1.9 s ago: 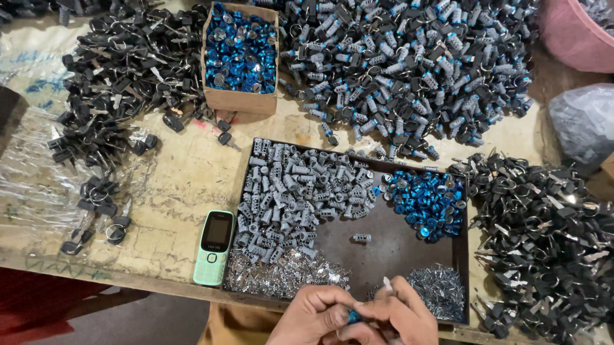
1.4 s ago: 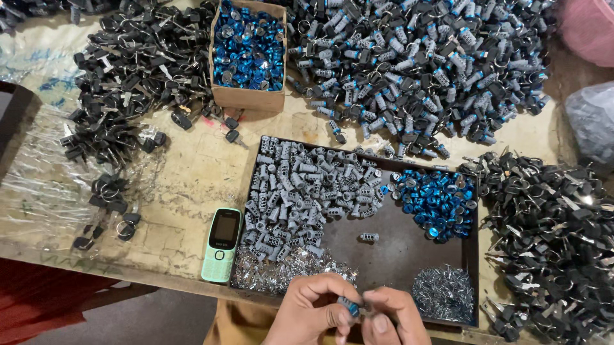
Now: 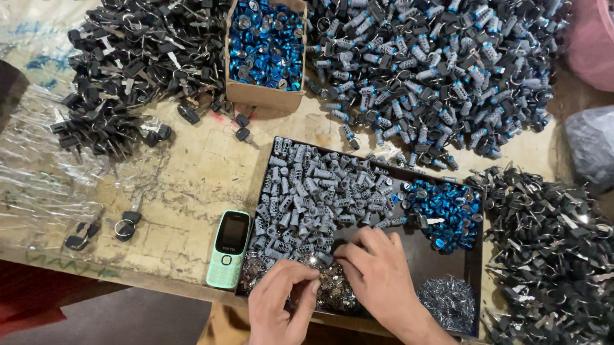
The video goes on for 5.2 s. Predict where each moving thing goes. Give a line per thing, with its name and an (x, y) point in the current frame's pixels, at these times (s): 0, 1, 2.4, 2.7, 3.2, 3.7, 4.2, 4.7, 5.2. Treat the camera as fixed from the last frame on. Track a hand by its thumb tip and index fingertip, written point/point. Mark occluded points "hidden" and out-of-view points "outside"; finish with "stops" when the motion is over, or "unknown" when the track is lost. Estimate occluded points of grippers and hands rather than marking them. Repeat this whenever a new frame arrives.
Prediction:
left hand: (313, 281)/(312, 274) (342, 311)/(334, 310) (360, 321)/(353, 323) (361, 319)/(353, 318) (358, 314)/(351, 316) (355, 315)/(349, 313) (370, 321)/(363, 322) (365, 313)/(362, 318) (360, 315)/(355, 316)
right hand: (343, 262)/(341, 253) (416, 268)/(410, 258) (374, 324)/(372, 315) (381, 319)/(381, 300) (456, 314)/(457, 303) (462, 311)/(460, 295) (447, 304)/(439, 311) (373, 318)/(384, 318) (362, 315)/(375, 319)

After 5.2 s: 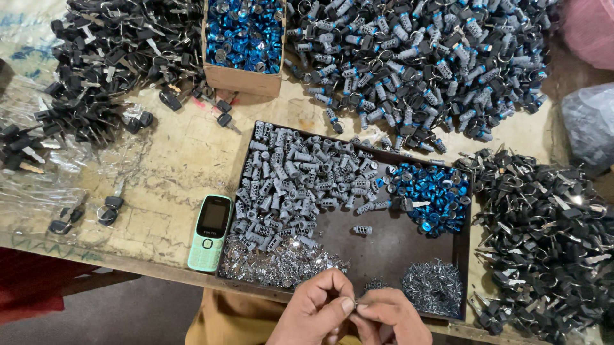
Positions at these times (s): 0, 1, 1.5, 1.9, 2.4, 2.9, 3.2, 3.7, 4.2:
grey slotted lock cylinder: (363, 230) (363, 230) (364, 297) (358, 305) (359, 304) (336, 297) (322, 292) (353, 300) (339, 308)
shiny blue cap: hidden hidden hidden hidden hidden hidden hidden (362, 298) (344, 306)
left hand: (351, 302)/(346, 304) (338, 289)/(331, 290) (347, 292)/(341, 296) (350, 300)/(339, 299) (350, 308)/(341, 310) (331, 291)/(327, 289) (330, 289)/(332, 279) (361, 313)/(350, 303) (344, 310)/(340, 267)
right hand: (355, 303)/(367, 307) (368, 239)/(370, 221) (367, 298)/(372, 281) (361, 305)/(359, 289) (367, 308)/(365, 293) (387, 268)/(393, 254) (414, 216)/(413, 206) (372, 307)/(370, 280) (355, 307)/(355, 297)

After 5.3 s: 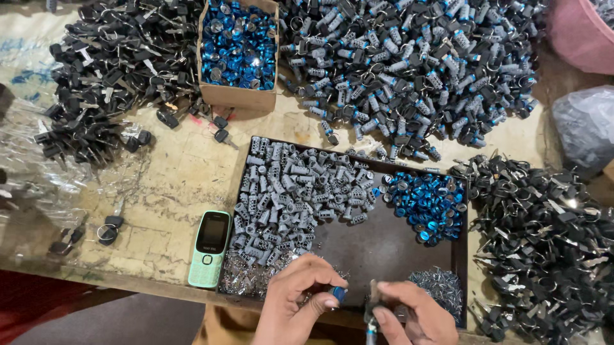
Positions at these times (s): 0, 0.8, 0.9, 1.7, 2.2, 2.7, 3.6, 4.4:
grey lock cylinder with blue cap: (371, 333) (372, 338) (351, 326) (176, 230) (69, 171) stops
pair of black-headed keys on a ring: (376, 307) (369, 315) (376, 321) (167, 230) (39, 174) stops
grey slotted lock cylinder: (333, 293) (341, 309) (348, 323) hidden hidden hidden hidden hidden
shiny blue cap: (339, 294) (351, 311) (361, 324) hidden hidden hidden hidden hidden
left hand: (340, 298)/(338, 285) (349, 323)/(348, 296) (339, 329)/(327, 288) (302, 283)/(298, 282) (350, 339)/(347, 335) (329, 314)/(323, 314) (331, 314)/(324, 315) (366, 319)/(359, 322)
right hand: (381, 308)/(384, 287) (366, 311)/(363, 287) (364, 321)/(354, 300) (325, 259)/(324, 254) outside/(359, 335) (399, 308)/(393, 297) (398, 283)/(395, 272) (381, 321)/(378, 319)

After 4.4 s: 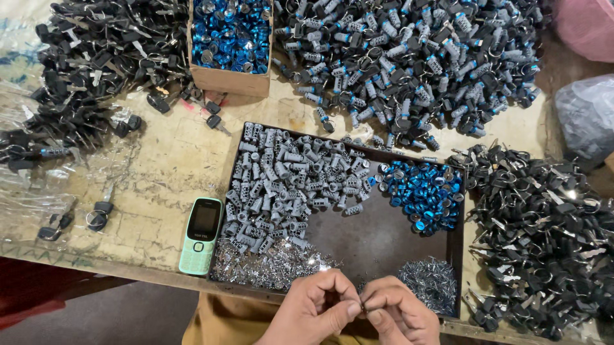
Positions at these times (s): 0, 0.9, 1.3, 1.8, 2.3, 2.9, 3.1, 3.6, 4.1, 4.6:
grey slotted lock cylinder: hidden hidden hidden hidden hidden hidden hidden hidden (339, 219) (352, 301)
left hand: (357, 305)/(350, 308) (350, 303)/(345, 304) (347, 306)/(342, 307) (358, 307)/(355, 311) (354, 306)/(352, 310) (354, 308)/(348, 308) (359, 310)/(352, 310) (329, 293)/(321, 295) (317, 289)/(309, 291) (336, 300)/(327, 303)
right hand: (373, 309)/(370, 306) (431, 296)/(430, 283) (450, 291)/(455, 283) (368, 312)/(374, 312) (364, 311)/(370, 313) (361, 311)/(369, 310) (367, 307)/(374, 306) (362, 257)/(365, 241) (354, 226)/(348, 220) (355, 306)/(354, 289)

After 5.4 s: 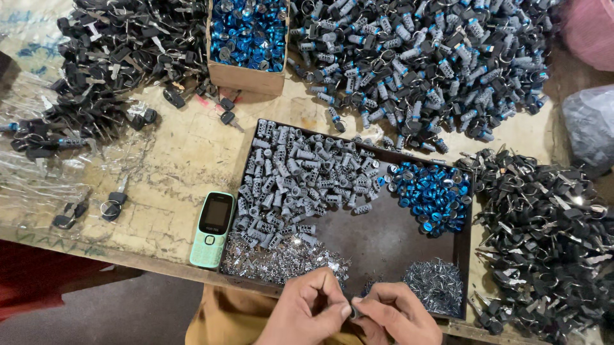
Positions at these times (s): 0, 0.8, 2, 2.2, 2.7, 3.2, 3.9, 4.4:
grey slotted lock cylinder: (352, 310) (299, 290) (303, 292) (304, 292) (304, 291) (315, 296) hidden hidden
left hand: (349, 309)/(335, 310) (299, 291)/(298, 285) (304, 295)/(307, 286) (306, 297)/(307, 285) (308, 295)/(307, 285) (318, 298)/(316, 290) (328, 294)/(328, 284) (334, 292)/(331, 286)
right hand: (361, 321)/(356, 302) (348, 253)/(334, 229) (388, 274)/(374, 257) (400, 271)/(397, 259) (383, 277)/(373, 260) (423, 272)/(437, 272) (410, 213)/(408, 199) (395, 249)/(402, 240)

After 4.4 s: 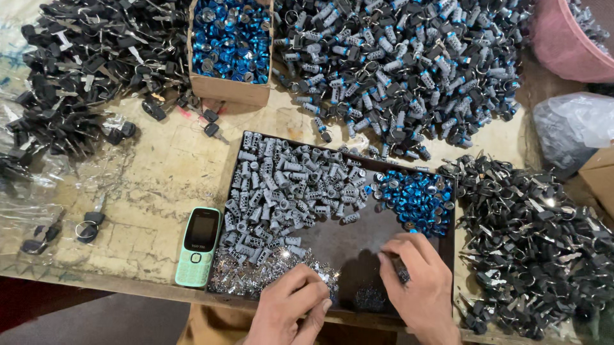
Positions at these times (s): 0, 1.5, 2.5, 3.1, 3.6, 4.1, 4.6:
grey slotted lock cylinder: hidden (343, 310) (336, 303) (334, 300) (334, 295) (333, 303) (340, 270)
shiny blue cap: hidden (350, 304) (342, 304) (339, 301) (340, 296) (339, 306) (350, 272)
pair of black-headed keys on a ring: hidden hidden hidden (461, 268) (545, 310) (362, 316) (365, 277)
left hand: (325, 302)/(322, 297) (343, 320)/(334, 315) (347, 312)/(339, 296) (343, 307)/(339, 293) (338, 300)/(342, 288) (339, 309)/(341, 297) (326, 301)/(319, 271)
right hand: (383, 257)/(390, 247) (358, 314)/(356, 297) (436, 287)/(444, 267) (456, 276)/(468, 257) (558, 317)/(545, 307) (370, 315)/(375, 319) (361, 279)/(369, 276)

